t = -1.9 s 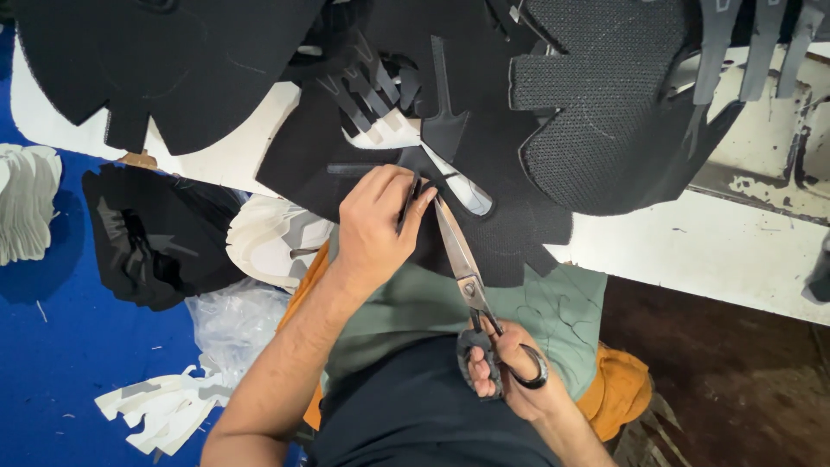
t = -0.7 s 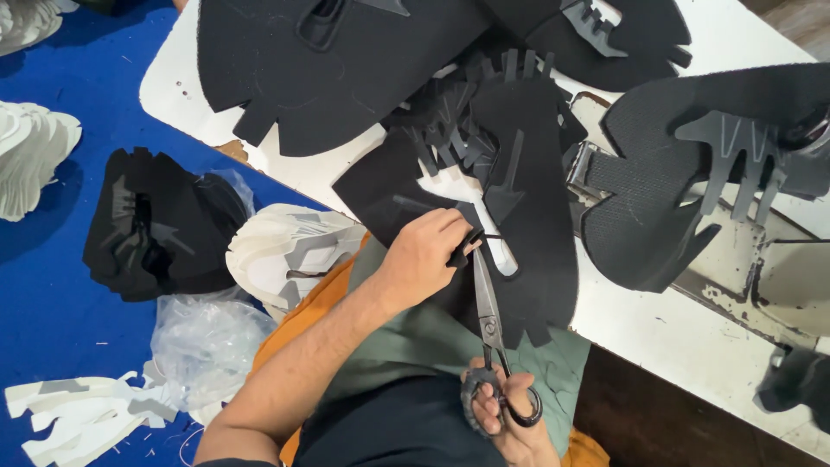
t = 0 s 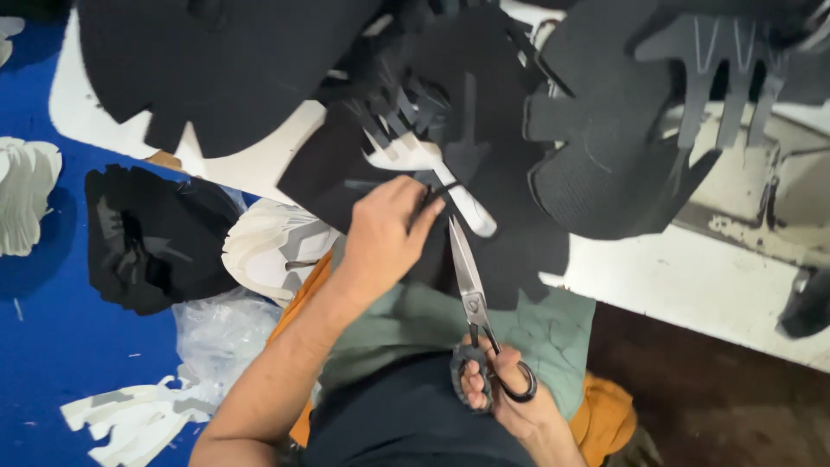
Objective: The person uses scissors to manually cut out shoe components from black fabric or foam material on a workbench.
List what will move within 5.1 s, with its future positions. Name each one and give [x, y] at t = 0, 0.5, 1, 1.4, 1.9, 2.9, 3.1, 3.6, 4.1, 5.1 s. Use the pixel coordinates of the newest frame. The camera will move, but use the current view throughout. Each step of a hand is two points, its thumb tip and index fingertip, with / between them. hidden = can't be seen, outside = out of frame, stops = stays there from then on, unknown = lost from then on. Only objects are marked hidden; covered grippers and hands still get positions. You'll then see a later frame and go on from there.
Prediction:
large metal scissors: [475, 305] [469, 313] [467, 301] [463, 301] [461, 304] [459, 314] [459, 317] [457, 318] [486, 333] [456, 316]
small dark gray pronged trim piece: [427, 202] [417, 203] [418, 208] [414, 206] [439, 208] [394, 240] [392, 250] [388, 248] [401, 217] [379, 233]
left hand: [438, 202]/[424, 193] [438, 202]/[422, 196] [440, 205]/[425, 196] [436, 205]/[422, 198] [438, 213]/[433, 204] [413, 225]/[410, 218] [416, 237]/[413, 228] [404, 238]/[412, 233] [408, 210]/[410, 201] [399, 211]/[394, 203]
right hand: [519, 352]/[464, 344] [520, 356]/[458, 354] [507, 347]/[459, 344] [500, 349]/[462, 354] [487, 351]/[464, 363] [501, 357]/[458, 364] [491, 365]/[466, 374] [485, 368]/[470, 376] [508, 393]/[482, 390] [498, 362]/[453, 362]

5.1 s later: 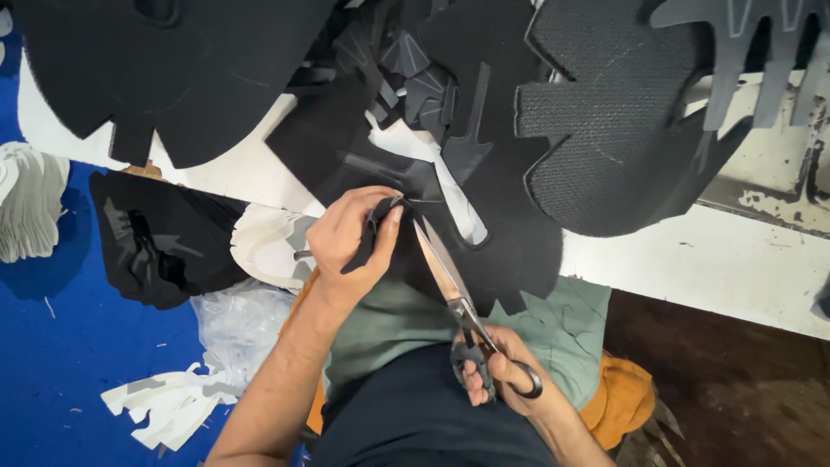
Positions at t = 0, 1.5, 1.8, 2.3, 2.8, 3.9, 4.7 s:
large metal scissors: [462, 309] [459, 287] [467, 287] [457, 288] [457, 293] [458, 306] [469, 286]
small dark gray pronged trim piece: [373, 230] [423, 228] [356, 216] [366, 229] [368, 237] [360, 247] [365, 225]
left hand: [394, 205]/[387, 197] [396, 218]/[406, 191] [388, 195]/[375, 198] [393, 204]/[382, 201] [397, 209]/[388, 206] [387, 233]/[397, 224] [396, 209]/[385, 206]
right hand: [505, 360]/[461, 354] [480, 334]/[471, 343] [491, 335]/[465, 336] [499, 332]/[463, 343] [498, 339]/[464, 346] [502, 363]/[461, 357] [508, 329]/[464, 330]

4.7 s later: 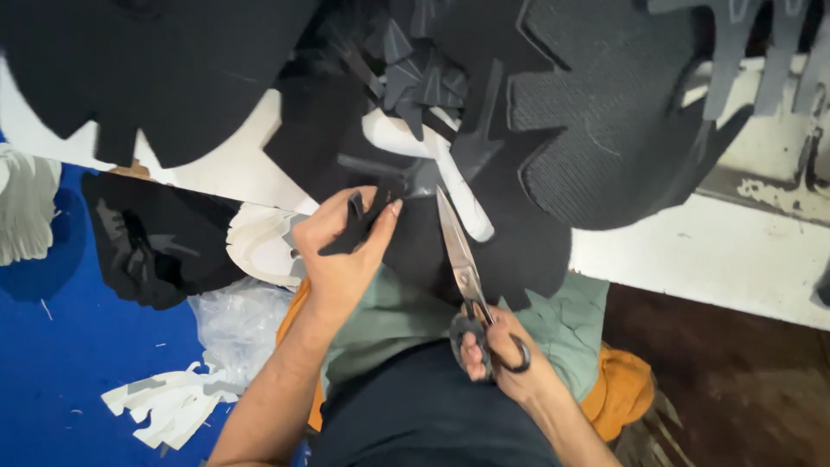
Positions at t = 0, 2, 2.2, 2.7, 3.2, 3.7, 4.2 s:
large metal scissors: [467, 280] hidden [478, 228] [478, 237] [490, 273] [463, 291] [463, 283]
small dark gray pronged trim piece: [361, 221] [390, 206] [403, 221] [396, 224] [380, 221] [373, 226] [374, 234]
left hand: [391, 204]/[380, 201] [417, 190]/[407, 182] [422, 204]/[412, 187] [408, 203]/[403, 192] [406, 195]/[401, 191] [401, 192]/[394, 190] [399, 202]/[399, 195]

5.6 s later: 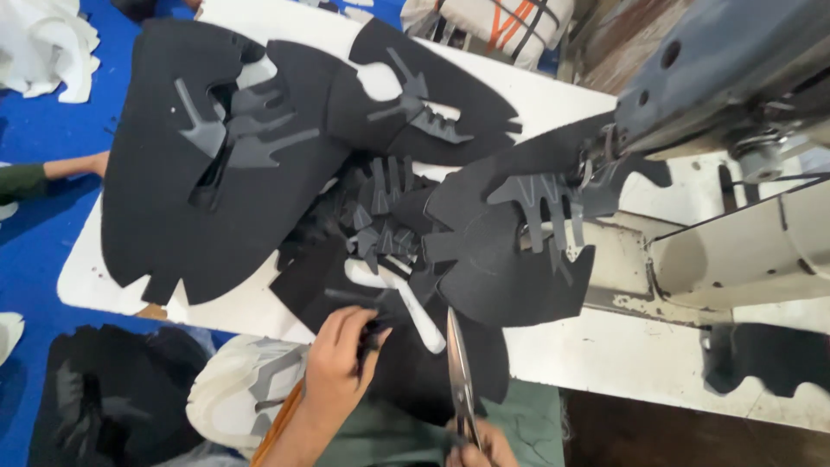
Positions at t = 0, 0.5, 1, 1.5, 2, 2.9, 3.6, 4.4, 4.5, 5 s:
large metal scissors: [463, 393] [446, 313] [436, 383] [420, 412] [415, 410] [440, 349] [420, 414] [417, 406] stops
small dark gray pronged trim piece: [368, 340] [348, 349] [356, 355] [354, 362] [373, 380] [386, 351] [356, 349] [366, 378] [367, 381] [349, 376]
left hand: [379, 335]/[371, 314] [368, 324]/[359, 325] [368, 334]/[365, 328] [366, 334]/[361, 329] [374, 364]/[374, 345] [377, 341]/[376, 322] [371, 325]/[361, 326] [372, 365]/[372, 345] [379, 375]/[374, 347] [367, 339]/[356, 343]
right hand: [470, 446]/[455, 439] [423, 342]/[432, 357] [467, 427]/[437, 432] [459, 442]/outside [444, 450]/outside [424, 387]/[445, 393] [463, 445]/outside [458, 436]/[435, 463] [454, 440]/[436, 463] [464, 445]/[438, 464]

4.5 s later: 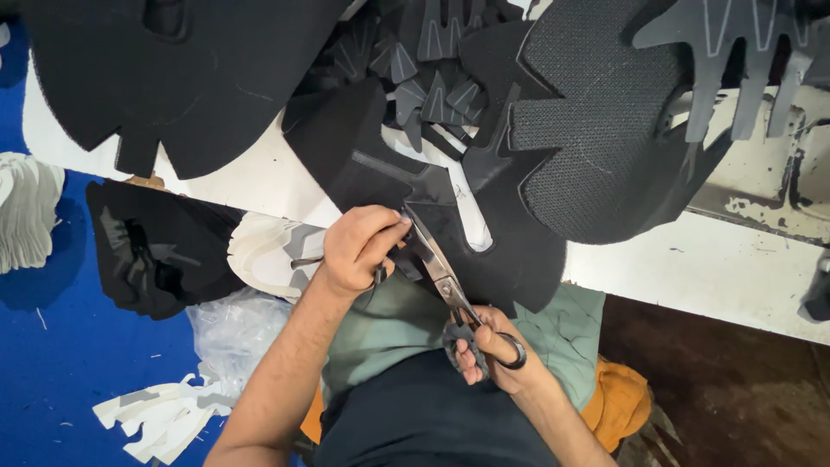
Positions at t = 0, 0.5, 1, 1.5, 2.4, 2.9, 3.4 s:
large metal scissors: [449, 289] [454, 286] [608, 292] [745, 267] [714, 214] [712, 204] [742, 202]
small dark gray pronged trim piece: [394, 261] [373, 253] [324, 231] [230, 300] hidden hidden hidden
black shoe upper with gray arrows: [459, 192] [459, 192] [459, 192] [459, 192] [459, 192] [388, 157] outside
left hand: [408, 256]/[404, 222] [396, 211]/[382, 216] [359, 203]/[362, 189] [224, 315]/[216, 296] [406, 296]/[383, 261] [327, 259]/[292, 230] outside
right hand: [489, 330]/[464, 342] [499, 334]/[466, 341] [606, 335]/[580, 323] [694, 301]/[730, 327] [671, 250]/[733, 264] [688, 249]/[744, 239] [717, 254]/[760, 232]

